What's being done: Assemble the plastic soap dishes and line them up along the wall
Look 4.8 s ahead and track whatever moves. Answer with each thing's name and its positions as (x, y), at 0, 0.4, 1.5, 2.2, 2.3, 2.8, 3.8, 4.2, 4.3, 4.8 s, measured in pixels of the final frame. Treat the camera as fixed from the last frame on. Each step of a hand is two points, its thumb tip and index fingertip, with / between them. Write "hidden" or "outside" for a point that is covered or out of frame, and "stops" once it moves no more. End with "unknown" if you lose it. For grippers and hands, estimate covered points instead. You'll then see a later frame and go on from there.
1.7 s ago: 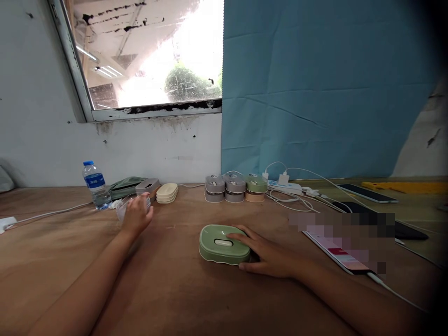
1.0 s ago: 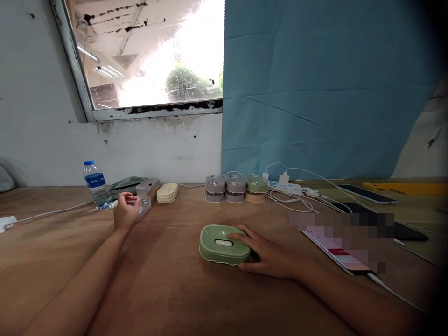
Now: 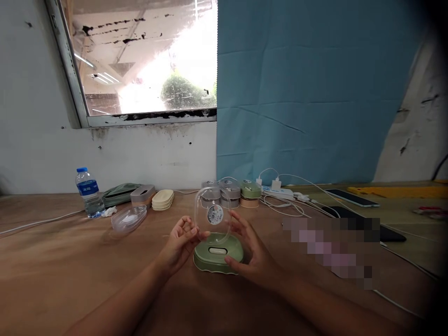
clear lid with sticker: (213, 213) (216, 234) (217, 240) (218, 242) (219, 242) (219, 239) (217, 241) stops
left hand: (197, 230)/(191, 223) (218, 270)/(210, 241) (201, 236)/(195, 226) (205, 234)/(199, 231) (205, 234)/(200, 231) (205, 232)/(201, 230) (202, 242)/(203, 229) stops
right hand: (227, 257)/(233, 213) (222, 269)/(231, 217) (232, 266)/(220, 231) (232, 267)/(219, 230) (232, 267)/(219, 230) (232, 265)/(220, 227) (241, 274)/(221, 230) (243, 274)/(223, 230) (243, 274)/(222, 231) (239, 274)/(221, 233)

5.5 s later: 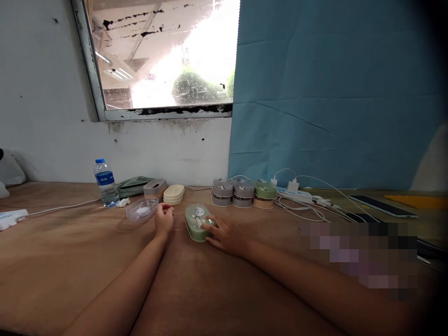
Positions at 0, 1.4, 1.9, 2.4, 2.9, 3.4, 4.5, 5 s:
green soap dish: (198, 225) (203, 196) stops
clear lid with sticker: (199, 217) (203, 190) stops
cream soap dish base: (174, 190) (181, 182) (219, 240) (220, 243) (222, 247) (220, 255) (223, 263) (223, 263)
gray slotted soap dish insert: (155, 186) (155, 186) (155, 186) (160, 184) (220, 223) (221, 239) (226, 246) (226, 246)
clear lid with sticker: (142, 209) (142, 209) (142, 209) (142, 209) (142, 209) (142, 209) (147, 203) (197, 211)
left hand: (172, 207)/(171, 206) (182, 199)/(184, 197) (192, 227)/(195, 227) (157, 190)/(158, 182) (198, 236)/(201, 224) (200, 250)/(205, 239) (148, 198)/(142, 193) (180, 207)/(178, 202)
right hand: (210, 238)/(202, 225) (251, 251)/(239, 236) (246, 258)/(232, 248) (246, 258)/(234, 253) (246, 254)/(236, 227) (244, 258)/(232, 238) (248, 265)/(233, 250) (244, 264)/(231, 239)

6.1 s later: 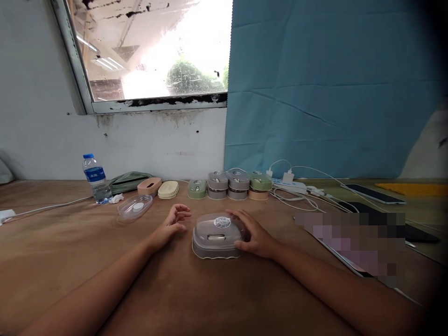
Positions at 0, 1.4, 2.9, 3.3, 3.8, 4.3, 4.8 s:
cream soap dish base: (217, 257) (208, 263) hidden hidden hidden hidden hidden
gray slotted soap dish insert: (217, 241) (209, 247) (198, 184) stops
clear lid with sticker: (218, 229) (212, 236) (198, 177) stops
cream soap dish base: (168, 188) (168, 188) (168, 188) (171, 187) (171, 178) (220, 236) (219, 236)
left hand: (186, 227)/(187, 210) (187, 242)/(195, 222) (169, 209)/(176, 203) (168, 195)/(173, 189) (173, 196)/(177, 191) (192, 244)/(204, 246) (156, 188)/(157, 181)
right hand: (234, 244)/(227, 211) (231, 272)/(213, 230) (198, 218)/(196, 213) (236, 257)/(241, 255) (248, 243)/(255, 247) (250, 260)/(236, 240) (249, 270)/(231, 244)

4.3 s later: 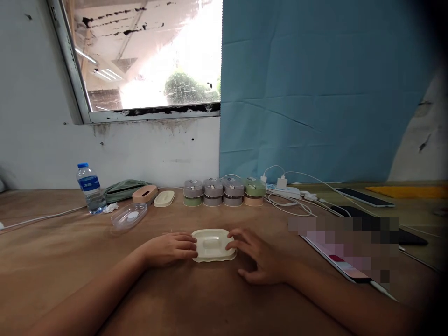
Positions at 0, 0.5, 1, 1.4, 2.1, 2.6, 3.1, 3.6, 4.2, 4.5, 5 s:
cream soap dish base: (213, 245) (212, 245) (213, 244) (213, 254) (211, 263) stops
pink slotted soap dish insert: (145, 194) (149, 191) (177, 186) (211, 234) (211, 246) stops
clear lid with sticker: (130, 217) (130, 217) (130, 217) (130, 217) (130, 217) (133, 212) (165, 205) (200, 214) (218, 228) (212, 232) (211, 238)
cream soap dish base: (165, 199) (165, 199) (165, 199) (165, 199) (165, 199) (165, 199) (165, 199) (165, 199) (165, 199) (164, 198) (166, 210)
left hand: (185, 254)/(197, 256) (151, 196)/(152, 189) (170, 202)/(163, 191) (192, 246)/(199, 238) (157, 215)/(161, 206) (136, 216)/(138, 209) (153, 202)/(149, 201) (180, 220)/(177, 213) (197, 252)/(194, 249) (171, 214)/(175, 206) (170, 219)/(169, 211)
right hand: (243, 269)/(229, 249) (242, 280)/(224, 252) (234, 252)/(224, 219) (233, 262)/(223, 222) (231, 264)/(219, 234) (231, 263)/(219, 235) (231, 266)/(221, 237) (227, 259)/(223, 220) (226, 256)/(226, 215) (226, 252)/(220, 225) (225, 265)/(217, 234)

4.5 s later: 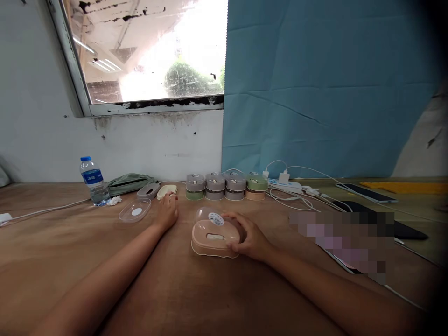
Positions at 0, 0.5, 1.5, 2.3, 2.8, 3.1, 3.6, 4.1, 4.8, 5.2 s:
pink slotted soap dish insert: (215, 240) (214, 240) (175, 211) (179, 189) (176, 191) stops
clear lid with sticker: (214, 224) (214, 230) (173, 203) (179, 184) stops
cream soap dish base: (167, 191) (169, 203) (135, 235) (135, 235) (135, 235) (138, 233) (220, 242) (217, 240) (218, 248) (218, 255)
gray slotted soap dish insert: (148, 191) (148, 191) (148, 191) (148, 191) (148, 191) (148, 191) (148, 191) (154, 188) (212, 225) (216, 239)
left hand: (174, 207)/(178, 199) (172, 211)/(172, 205) (182, 222)/(180, 209) (177, 194)/(181, 188) (155, 221)/(150, 210) (143, 240)/(129, 222) (213, 247)/(209, 222) (153, 195)/(151, 189) (195, 239)/(197, 230) (198, 251)/(203, 242)
right hand: (228, 243)/(222, 217) (227, 256)/(219, 227) (187, 230)/(181, 202) (247, 254)/(242, 252) (247, 252)/(242, 251) (243, 249)/(239, 250) (243, 264)/(228, 256) (241, 258)/(226, 255) (233, 245)/(229, 214) (236, 262)/(219, 231)

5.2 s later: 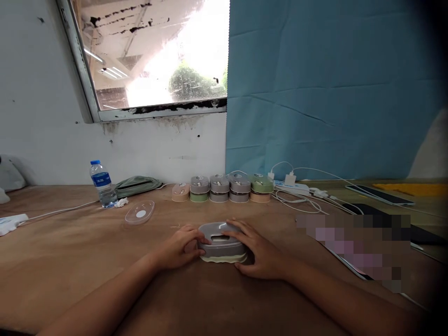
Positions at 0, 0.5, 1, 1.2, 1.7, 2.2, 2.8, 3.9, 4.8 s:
cream soap dish base: (223, 258) (221, 260) (221, 260) (221, 260) (221, 260) (221, 260) (224, 263) (227, 266) (227, 267)
gray slotted soap dish insert: (221, 241) (221, 243) (221, 243) (221, 243) (221, 243) (221, 243) (224, 247) (226, 250) (227, 250)
clear lid with sticker: (139, 213) (139, 213) (140, 205) (170, 206) (207, 222) (221, 235) (223, 239) stops
left hand: (203, 253)/(208, 244) (181, 223)/(185, 216) (147, 202)/(146, 205) (156, 196)/(158, 200) (191, 203)/(194, 211) (202, 221)/(204, 214) (209, 237)/(212, 225) (210, 252)/(212, 224) (212, 250)/(215, 227)
right hand: (241, 265)/(223, 233) (244, 265)/(224, 242) (243, 263)/(225, 240) (244, 262)/(226, 240) (238, 254)/(231, 218) (236, 253)/(227, 223) (241, 262)/(230, 228) (244, 263)/(234, 230) (247, 264)/(236, 231)

